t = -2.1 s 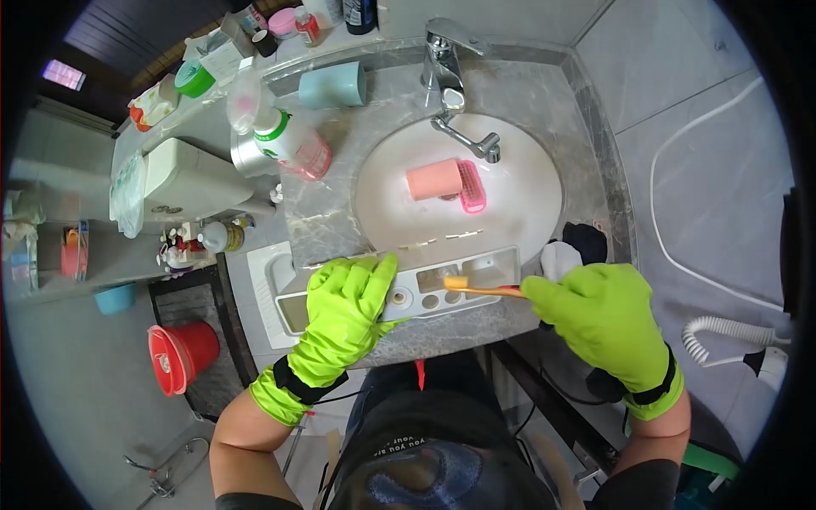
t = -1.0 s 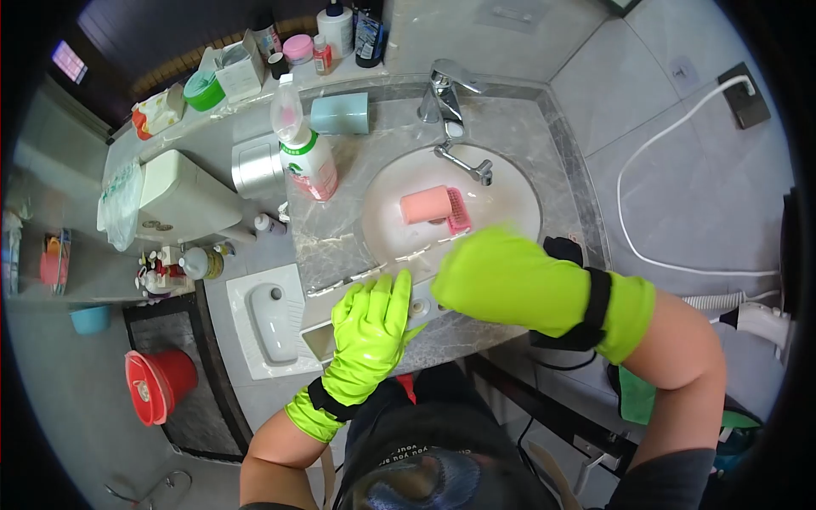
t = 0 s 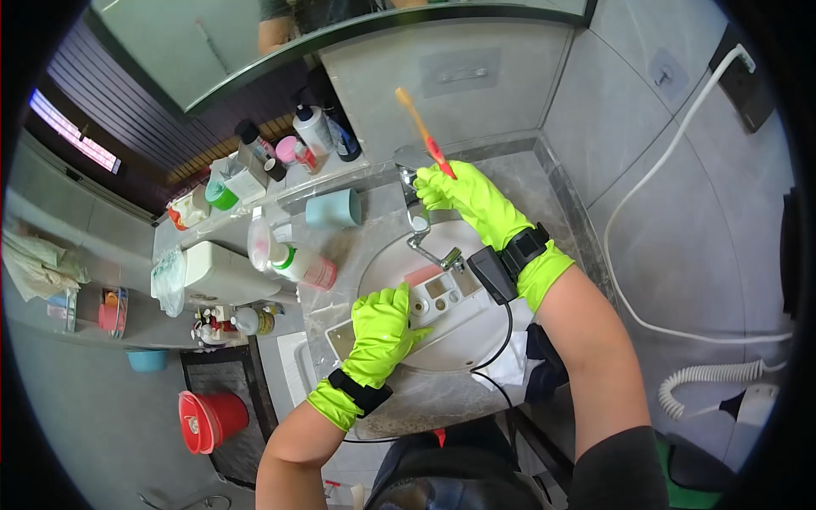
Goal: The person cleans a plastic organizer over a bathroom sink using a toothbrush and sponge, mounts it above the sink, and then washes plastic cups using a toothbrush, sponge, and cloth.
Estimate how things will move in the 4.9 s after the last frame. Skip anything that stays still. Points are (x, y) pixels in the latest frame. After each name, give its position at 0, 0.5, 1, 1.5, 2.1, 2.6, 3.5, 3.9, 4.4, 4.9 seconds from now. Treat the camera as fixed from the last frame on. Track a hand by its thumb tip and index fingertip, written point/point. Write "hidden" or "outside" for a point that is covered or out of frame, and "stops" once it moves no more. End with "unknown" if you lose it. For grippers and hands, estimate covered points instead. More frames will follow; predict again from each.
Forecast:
white plastic organizer: (421, 312) (429, 314) (431, 315) (452, 294) (449, 291) (453, 298) (526, 310) (520, 300) (488, 281) (453, 300)
orange and red toothbrush: (426, 134) (430, 122) (458, 132) (586, 292) (585, 293) (562, 303) stops
chrome faucet handle: (408, 178) (413, 176) (414, 155) stops
left hand: (423, 333)/(405, 286) (434, 334)/(414, 288) (436, 334)/(415, 288) (454, 316)/(436, 274) (447, 310)/(432, 269) (455, 318)/(444, 276) (462, 280)/(467, 280) (449, 273)/(458, 278) (429, 296)/(431, 293) (404, 342)/(401, 332)
right hand: (427, 178)/(416, 182) (437, 166)/(427, 171) (463, 167)/(457, 164) (589, 316)/(593, 296) (579, 339)/(585, 316) (504, 277)/(514, 244) (559, 352)/(597, 295) (554, 335)/(590, 279) (548, 295)/(564, 256) (518, 291)/(529, 253)

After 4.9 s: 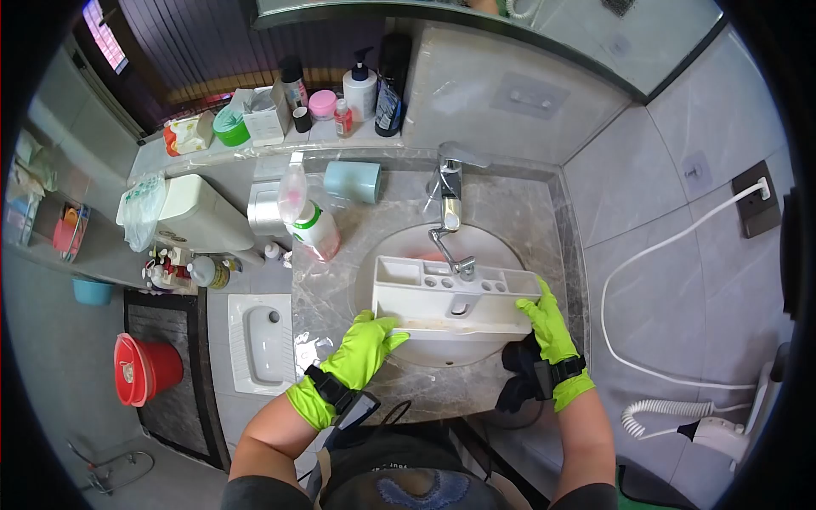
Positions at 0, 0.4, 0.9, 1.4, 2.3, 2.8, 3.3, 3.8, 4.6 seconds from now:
white plastic organizer: (456, 300) (411, 302) (386, 302) (420, 329) (456, 318) (453, 297) (459, 289) (453, 287) (421, 303)
left hand: (402, 332)/(400, 321) (368, 335)/(360, 312) (354, 330)/(340, 301) (386, 387)/(412, 370) (424, 356)/(433, 322) (412, 309)/(419, 292) (404, 298)/(420, 270) (403, 306)/(413, 277) (425, 349)/(415, 309)
right hand: (516, 305)/(529, 273) (477, 306)/(489, 264) (452, 305)/(453, 282) (456, 300)/(426, 300) (486, 302)/(474, 290) (492, 296)/(490, 288) (497, 299)/(500, 288) (476, 309)/(475, 300) (448, 316)/(443, 305)

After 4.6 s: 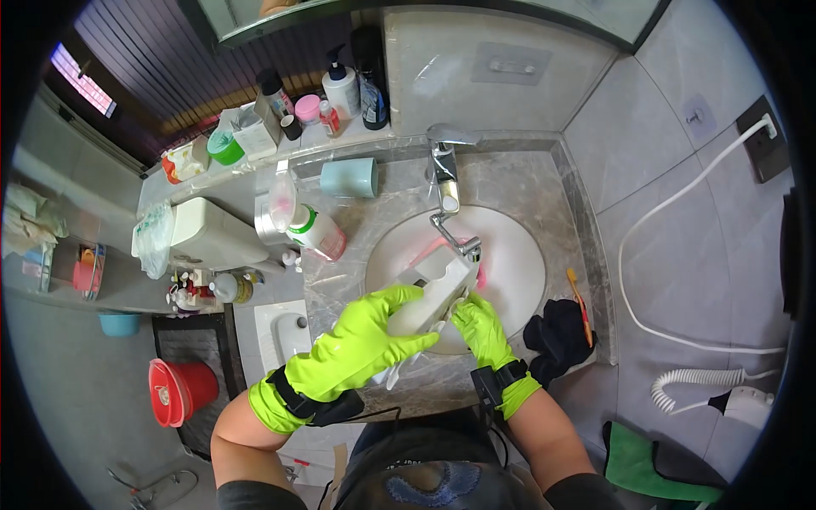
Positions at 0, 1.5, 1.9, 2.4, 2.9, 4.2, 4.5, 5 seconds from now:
white plastic organizer: (431, 291) (535, 290) (538, 310) (518, 305) (507, 300) (435, 307) (444, 303) (422, 313)
left hand: (432, 338)/(420, 298) (466, 256)/(467, 249) (464, 305)/(468, 294) (453, 297)/(447, 275) (448, 290)/(453, 279) (348, 314)/(384, 311) (360, 314)/(387, 310) (387, 357)/(360, 305)
right hand: (464, 301)/(458, 290) (570, 330)/(606, 283) (582, 352)/(592, 334) (546, 353)/(567, 334) (555, 345)/(569, 324) (493, 301)/(494, 288) (499, 303)/(501, 289) (478, 308)/(477, 299)

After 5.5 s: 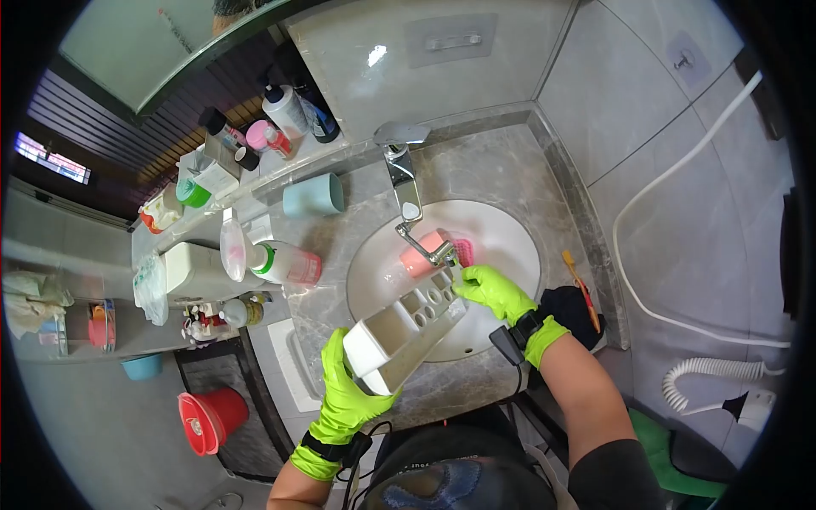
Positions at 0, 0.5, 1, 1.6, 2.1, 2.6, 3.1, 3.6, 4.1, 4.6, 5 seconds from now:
white plastic organizer: (403, 331) (407, 337) (392, 357) (446, 335) (507, 329) (394, 322) (434, 293) (487, 276) (547, 276) (503, 276) (468, 271)
left hand: (392, 384)/(336, 332) (399, 390)/(345, 339) (384, 419)/(359, 364) (460, 411)/(538, 318) (454, 400)/(517, 258) (367, 390)/(313, 323) (375, 323)/(365, 298) (426, 302)/(419, 286) (470, 287)/(472, 266) (453, 313)/(431, 267) (425, 307)/(394, 271)
right hand: (454, 290)/(457, 288) (450, 279)/(448, 281) (480, 279)/(473, 272) (450, 289)/(443, 284) (463, 298)/(449, 290) (476, 283)/(471, 261) (519, 246)/(518, 231) (555, 253)/(565, 215) (605, 283)/(642, 238) (565, 271)/(592, 223) (533, 262)/(548, 212)

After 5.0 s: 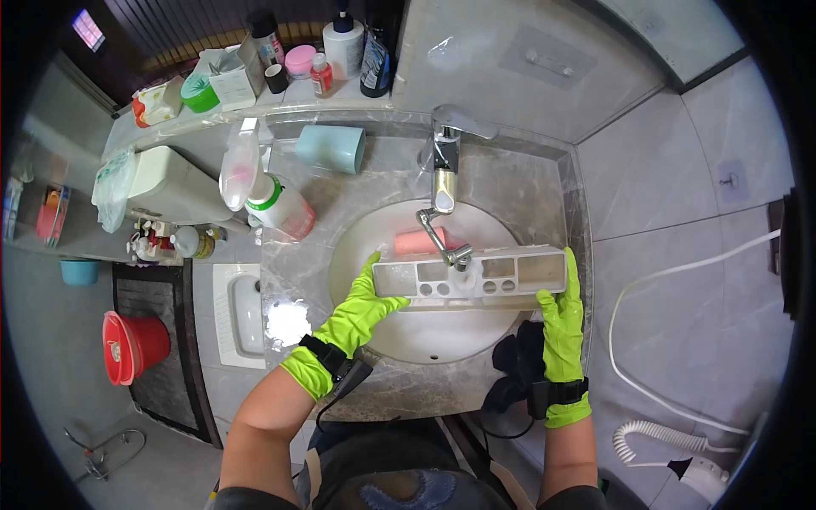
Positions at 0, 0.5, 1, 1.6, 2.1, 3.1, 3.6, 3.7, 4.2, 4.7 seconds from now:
white plastic organizer: (469, 280) (529, 303) (460, 304) (397, 295) (453, 292) (459, 322) (501, 358) (515, 348) (575, 243) (583, 178)
chrome faucet handle: (463, 122) (463, 122) (463, 122) (463, 122) (466, 123) (460, 135) (471, 139) stops
left hand: (409, 302)/(385, 254) (456, 315)/(453, 265) (389, 342)/(370, 293) (370, 341)/(339, 287) (413, 306)/(392, 275) (400, 316)/(436, 322) (401, 342)/(440, 346) (394, 333)/(420, 324) (494, 334)/(524, 233) (510, 236)/(552, 155)
right hand: (539, 294)/(567, 253) (595, 318)/(616, 286) (540, 315)/(559, 281) (454, 270)/(472, 241) (487, 162)/(494, 119) (490, 187)/(487, 133) (640, 304)/(620, 267) (654, 318)/(630, 281) (624, 243)/(609, 220) (601, 191)/(614, 176)

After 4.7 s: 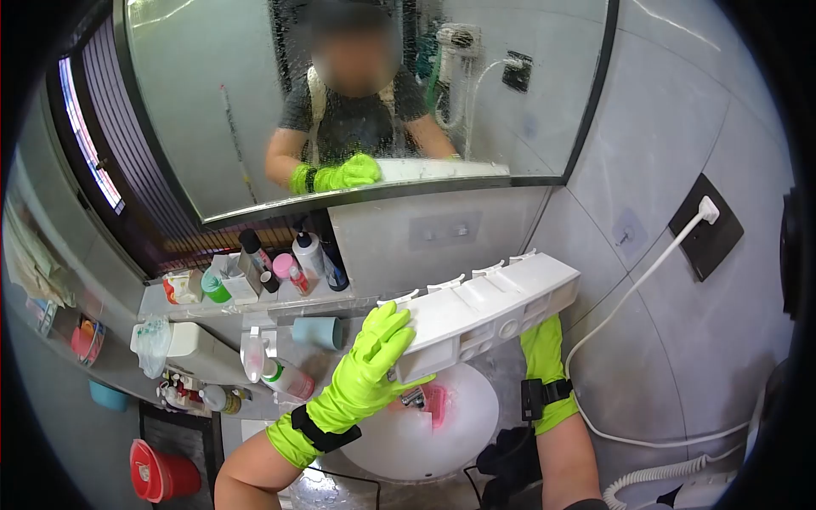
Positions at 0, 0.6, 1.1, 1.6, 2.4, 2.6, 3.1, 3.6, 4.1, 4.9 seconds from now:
white plastic organizer: (482, 316) (462, 288) (449, 253) (448, 260) (449, 264) (447, 267) (439, 267) stops
dark cloth: (510, 464) (510, 464) (510, 464) (510, 464) (510, 464) (510, 464) (510, 464) (510, 464) (510, 462) (378, 450)
left hand: (420, 379)/(414, 329) (409, 320)/(384, 265) (398, 258)/(353, 222) (398, 270)/(362, 237) (396, 291)/(359, 240) (406, 307)/(385, 246) (409, 331)/(358, 268) (301, 451)/(265, 426) (304, 452)/(264, 421) (384, 458)/(372, 442)
right hand: (525, 309)/(538, 288) (529, 289)/(530, 272) (511, 271)/(534, 241) (506, 278)/(526, 249) (509, 290)/(516, 266) (507, 266)/(519, 234) (491, 274)/(503, 232) (518, 391)/(523, 365) (523, 472)/(528, 456) (409, 402)/(411, 395)

